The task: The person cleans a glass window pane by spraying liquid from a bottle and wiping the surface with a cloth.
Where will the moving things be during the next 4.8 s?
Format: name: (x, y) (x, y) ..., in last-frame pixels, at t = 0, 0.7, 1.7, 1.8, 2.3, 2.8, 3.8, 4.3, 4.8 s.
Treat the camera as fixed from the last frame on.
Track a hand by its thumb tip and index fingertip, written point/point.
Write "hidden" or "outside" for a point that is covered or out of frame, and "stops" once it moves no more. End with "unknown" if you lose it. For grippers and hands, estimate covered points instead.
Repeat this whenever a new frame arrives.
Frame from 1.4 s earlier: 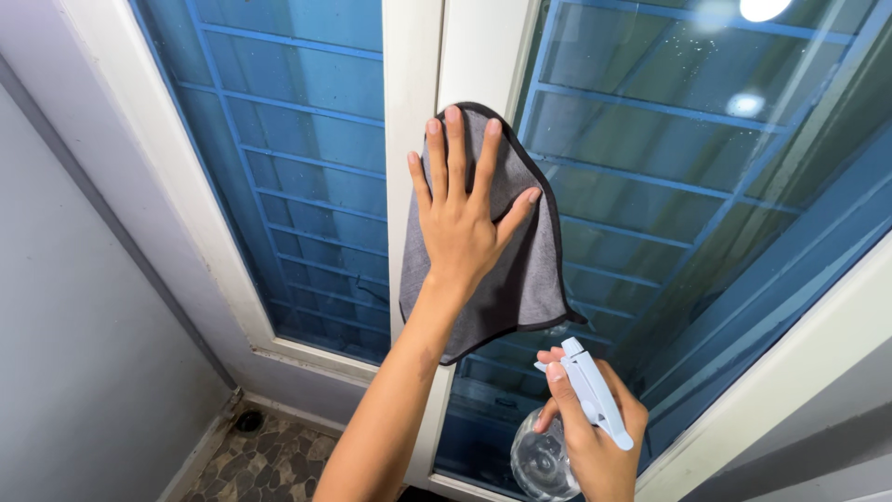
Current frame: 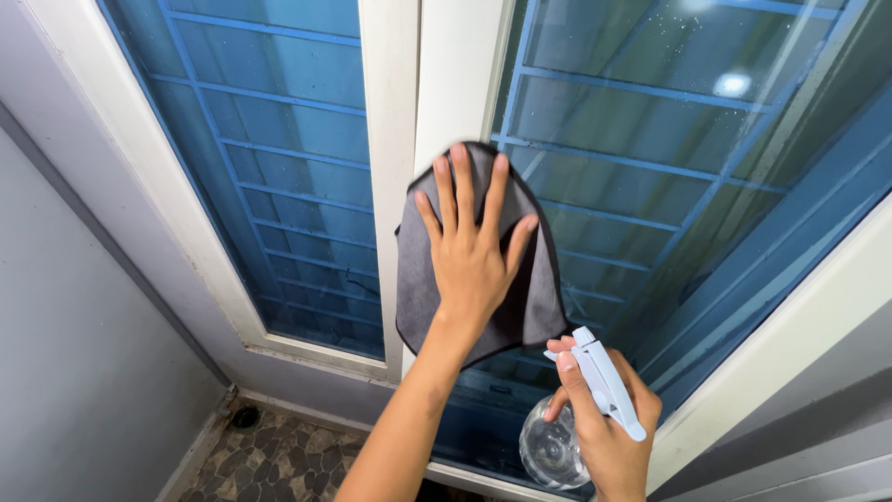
gray cloth with black edging: (479, 262) (497, 280) (541, 273) (539, 296) (564, 282) (562, 279) (596, 292) (634, 310) (675, 321)
clear spray bottle with pale blue trigger head: (573, 418) (597, 431) (635, 444) (636, 446) (681, 447) (705, 455) (726, 461) (788, 484) outside
left hand: (534, 215)/(501, 159) (586, 257)/(576, 198) (645, 258)/(646, 197) (642, 282)/(644, 224) (671, 269)/(673, 211) (665, 270)/(670, 215) (687, 279)/(692, 224) (734, 297)/(766, 257) (785, 310)/(823, 269)
right hand: (566, 356)/(560, 349) (594, 366)/(589, 360) (640, 378)/(637, 371) (640, 382)/(636, 373) (689, 388)/(682, 376) (719, 391)/(712, 382) (740, 401)/(735, 388) (807, 421)/(797, 406) outside/(886, 423)

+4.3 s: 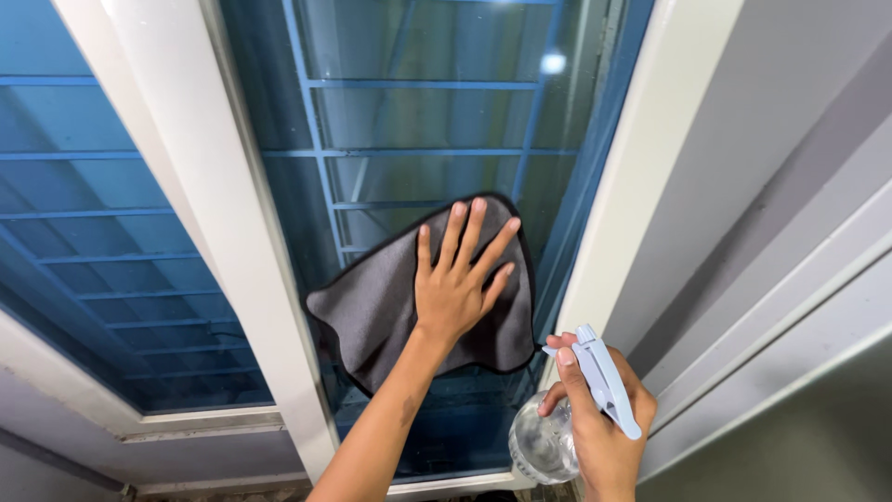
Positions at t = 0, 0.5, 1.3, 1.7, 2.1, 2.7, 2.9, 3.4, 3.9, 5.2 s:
gray cloth with black edging: (431, 296) (473, 294) (514, 291) (527, 299) (549, 275) (553, 264) (553, 239) (572, 236) (556, 242) (381, 303)
clear spray bottle with pale blue trigger head: (564, 413) (621, 406) (629, 411) (642, 402) (663, 400) (673, 392) (669, 391) (647, 393) (638, 401) (517, 410)
left hand: (511, 259)/(517, 218) (555, 257)/(564, 216) (591, 266)/(600, 219) (609, 282)/(630, 239) (631, 262)/(658, 214) (640, 286)/(684, 236) (636, 242)/(677, 187) (649, 226)/(697, 175) (631, 238)/(674, 185) (425, 268)/(382, 210)
right hand: (565, 353)/(564, 340) (622, 343)/(622, 333) (630, 350)/(630, 342) (640, 339)/(637, 332) (662, 329)/(660, 328) (668, 324)/(669, 317) (664, 322)/(664, 316) (643, 323)/(643, 316) (632, 333)/(632, 325) (511, 341)/(516, 334)

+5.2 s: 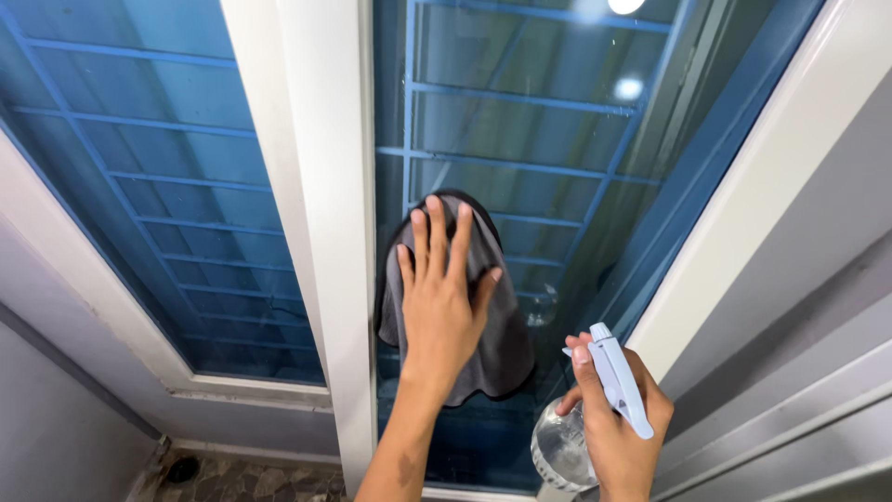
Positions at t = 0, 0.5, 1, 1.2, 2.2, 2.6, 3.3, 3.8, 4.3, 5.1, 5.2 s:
gray cloth with black edging: (453, 303) (390, 341) (384, 336) (379, 292) (385, 283) (384, 313) (386, 255) (385, 265) (389, 304) (394, 246) (394, 271)
clear spray bottle with pale blue trigger head: (584, 418) (505, 416) (496, 423) (493, 416) (488, 426) (489, 430) (492, 425) (493, 425) (493, 425) (488, 429) (489, 432)
left hand: (496, 272)/(463, 213) (430, 308)/(398, 249) (439, 320)/(393, 249) (435, 285)/(391, 202) (444, 276)/(400, 184) (445, 295)/(397, 208) (449, 251)/(401, 150) (450, 258)/(405, 161) (446, 294)/(410, 206) (459, 239)/(376, 134) (458, 260)/(373, 165)
right hand: (581, 349)/(583, 344) (493, 348)/(498, 342) (483, 352)/(489, 345) (482, 350)/(486, 342) (474, 358)/(479, 350) (473, 363)/(477, 355) (481, 360)/(483, 352) (483, 360)/(486, 352) (481, 361)/(486, 355) (476, 366)/(480, 362) (478, 368)/(481, 363)

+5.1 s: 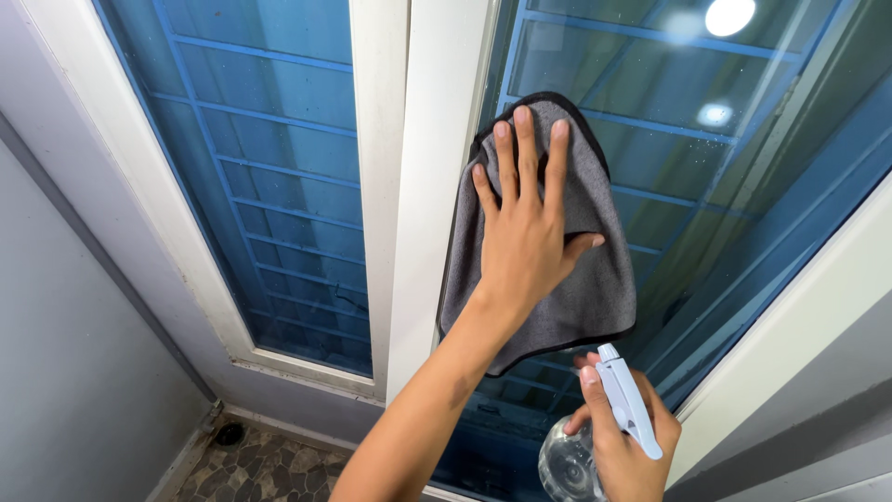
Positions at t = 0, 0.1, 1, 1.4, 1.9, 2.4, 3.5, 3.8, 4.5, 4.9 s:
gray cloth with black edging: (537, 237) (531, 261) (525, 253) (519, 302) (517, 296) (526, 270) (503, 299) (537, 217) (555, 245) (564, 213)
clear spray bottle with pale blue trigger head: (591, 435) (592, 438) (594, 433) (623, 419) (647, 392) (633, 398) (580, 332) (617, 316) (686, 366) (698, 377)
left hand: (597, 242)/(553, 128) (591, 263)/(541, 156) (579, 262)/(534, 149) (571, 304)/(531, 202) (567, 309)/(545, 206) (577, 284)/(565, 176) (568, 303)/(547, 205) (602, 214)/(585, 108) (619, 226)/(583, 125) (631, 218)/(636, 104)
right hand: (590, 370)/(590, 368) (591, 373)/(590, 369) (593, 369)/(591, 362) (618, 354)/(621, 345) (640, 325)/(642, 316) (623, 330)/(622, 320) (578, 265)/(586, 230) (619, 247)/(608, 225) (681, 289)/(674, 270) (697, 302)/(687, 286)

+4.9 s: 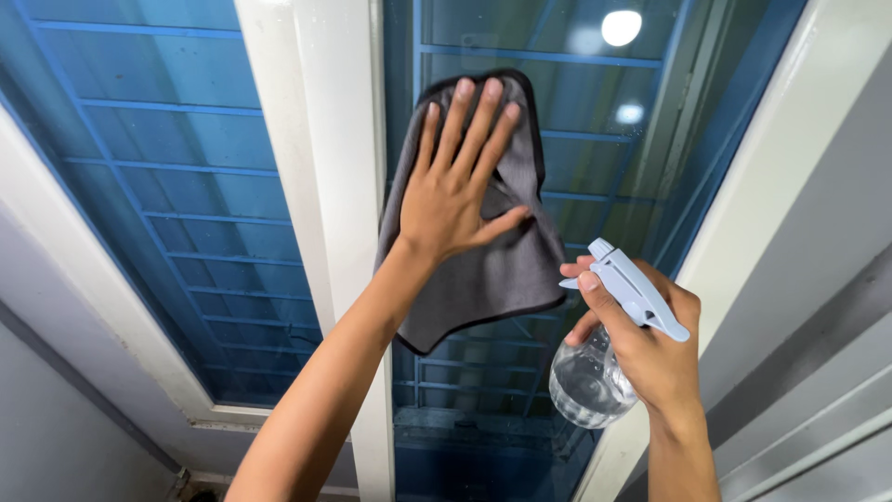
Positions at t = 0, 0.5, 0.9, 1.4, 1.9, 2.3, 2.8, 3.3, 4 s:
gray cloth with black edging: (468, 215) (462, 222) (433, 199) (427, 225) (400, 218) (410, 263) (485, 249) (538, 264) (548, 230)
clear spray bottle with pale blue trigger head: (604, 343) (606, 343) (581, 343) (537, 325) (498, 288) (518, 299) (597, 338) (639, 368) (670, 368)
left hand: (530, 209)/(507, 106) (517, 222)/(524, 129) (492, 199)/(460, 78) (478, 217)/(416, 104) (460, 201)/(383, 99) (460, 253)/(405, 157) (546, 251)/(531, 147) (604, 283)/(621, 177) (606, 251)/(626, 142)
right hand: (588, 274)/(583, 262) (588, 273)/(583, 262) (560, 276)/(557, 264) (512, 260)/(511, 246) (459, 221)/(460, 209) (483, 233)/(484, 222) (580, 270)/(579, 260) (632, 301)/(625, 291) (663, 304)/(654, 295)

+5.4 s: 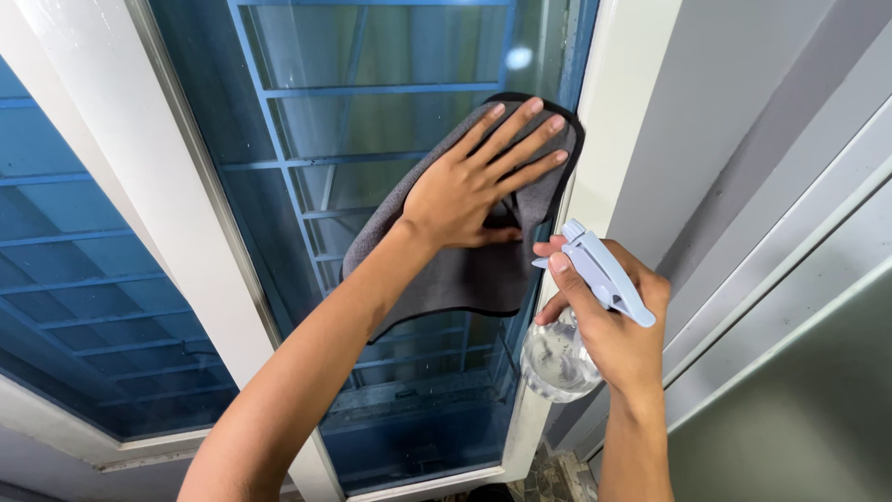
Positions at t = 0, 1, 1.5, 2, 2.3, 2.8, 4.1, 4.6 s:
gray cloth with black edging: (463, 220) (519, 131) (496, 231) (511, 186) (476, 230) (490, 196) (505, 134) (503, 187)
clear spray bottle with pale blue trigger head: (574, 322) (585, 329) (580, 333) (587, 336) (585, 339) (586, 340) (596, 352) (595, 350)
left hand: (520, 239)/(570, 141) (618, 148)/outside (560, 257)/(583, 135) (586, 218)/(599, 79) (542, 260)/(583, 149) (570, 202)/(565, 92) (593, 159)/(644, 77) (584, 208)/(644, 156)
right hand: (559, 257)/(555, 249) (569, 264)/(563, 256) (565, 269)/(560, 259) (573, 271)/(571, 262) (568, 274)/(563, 264) (574, 275)/(570, 267) (585, 285)/(580, 277) (584, 284)/(580, 274)

